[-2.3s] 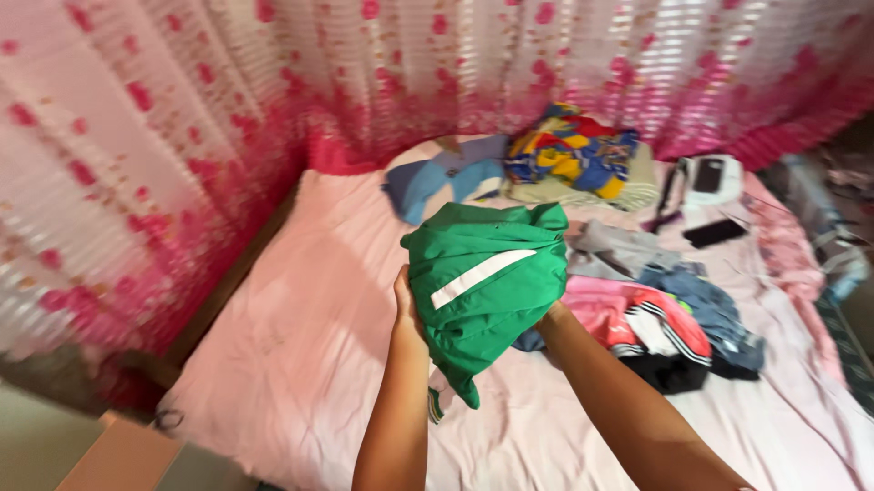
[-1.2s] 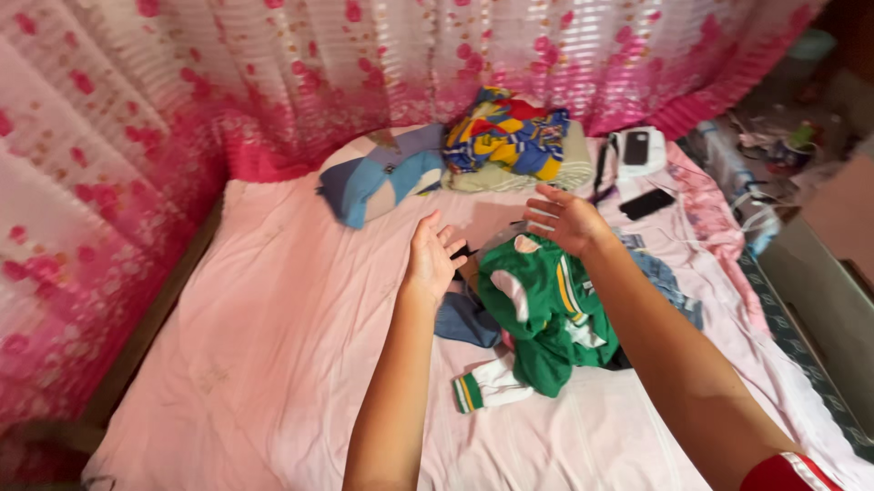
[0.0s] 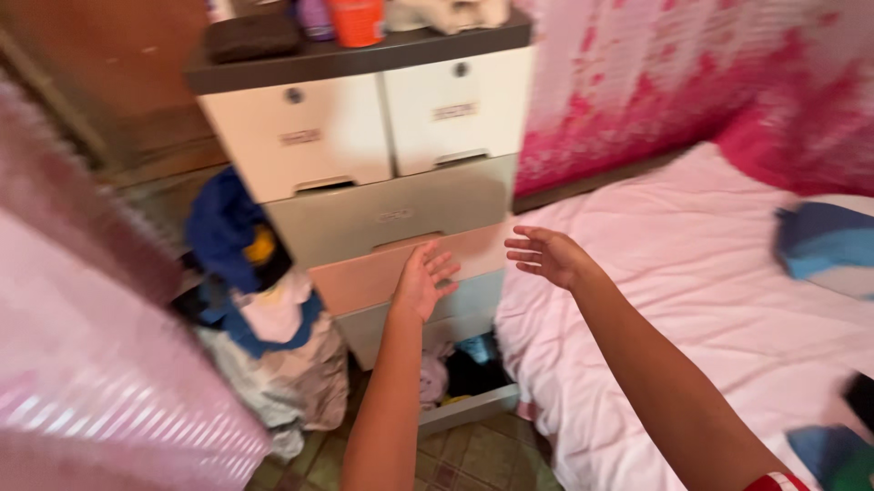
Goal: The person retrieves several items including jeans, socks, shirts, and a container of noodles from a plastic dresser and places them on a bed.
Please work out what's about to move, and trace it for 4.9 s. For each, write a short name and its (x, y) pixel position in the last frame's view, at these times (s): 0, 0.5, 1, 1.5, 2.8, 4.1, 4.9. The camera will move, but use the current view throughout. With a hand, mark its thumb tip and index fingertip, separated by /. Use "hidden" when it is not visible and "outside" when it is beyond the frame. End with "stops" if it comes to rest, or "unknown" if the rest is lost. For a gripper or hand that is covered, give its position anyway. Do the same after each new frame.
pale pink garment: (432, 376) (432, 376) (432, 376) (432, 376) (409, 388) (452, 377) (447, 339)
left hand: (426, 246)/(436, 243) (333, 310)/(343, 308) (369, 340)/(375, 345) (383, 373)/(390, 375) (412, 423)/(390, 410) (440, 393)/(442, 381) (398, 360)/(417, 351)
right hand: (528, 231)/(515, 230) (438, 260)/(428, 262) (427, 297)/(419, 299) (425, 345)/(420, 346) (419, 398)/(422, 388) (468, 368)/(458, 361) (476, 333)/(467, 323)

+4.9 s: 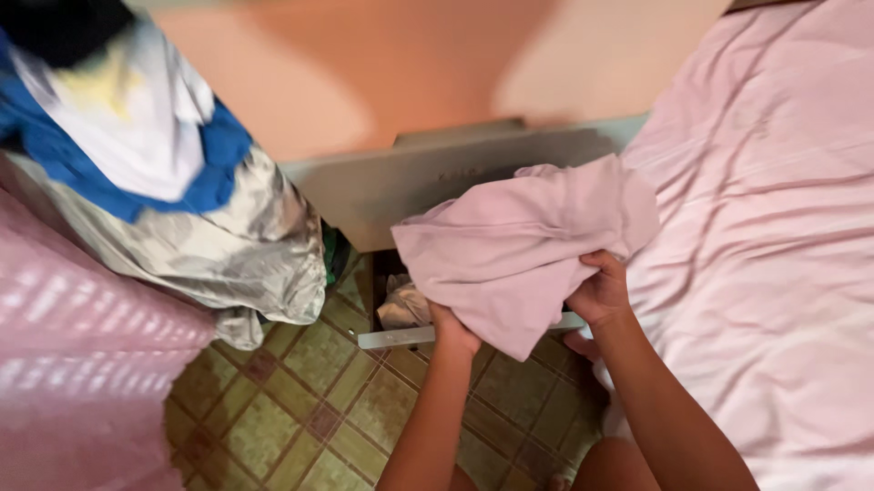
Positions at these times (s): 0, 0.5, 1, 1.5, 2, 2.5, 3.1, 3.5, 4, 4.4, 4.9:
pale pink garment: (519, 250) (708, 170) outside hidden hidden hidden outside outside outside outside hidden
left hand: (424, 272)/(459, 257) (505, 205)/(565, 192) outside unknown
right hand: (587, 256)/(567, 229) outside unknown

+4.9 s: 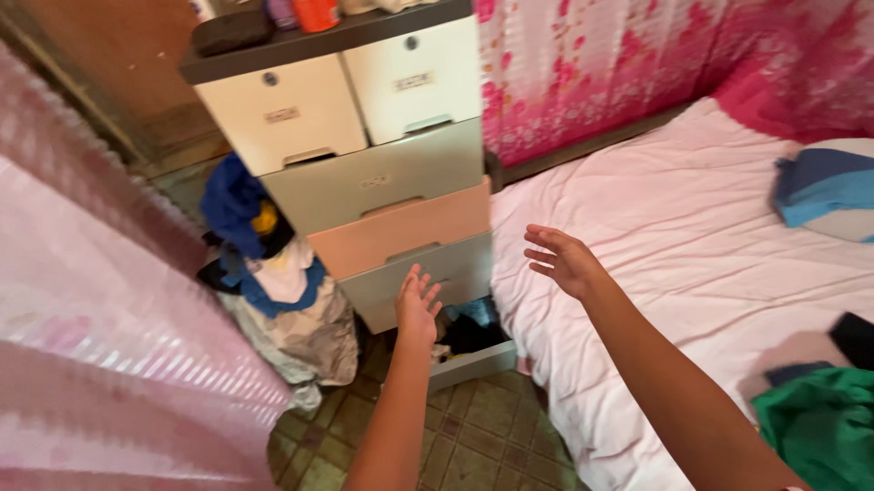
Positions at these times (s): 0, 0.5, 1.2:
left hand: (411, 276)/(415, 266) (359, 303)/(367, 300) (398, 352)/(403, 356)
right hand: (544, 234)/(530, 229) (456, 252)/(454, 247) (453, 295)/(452, 293)

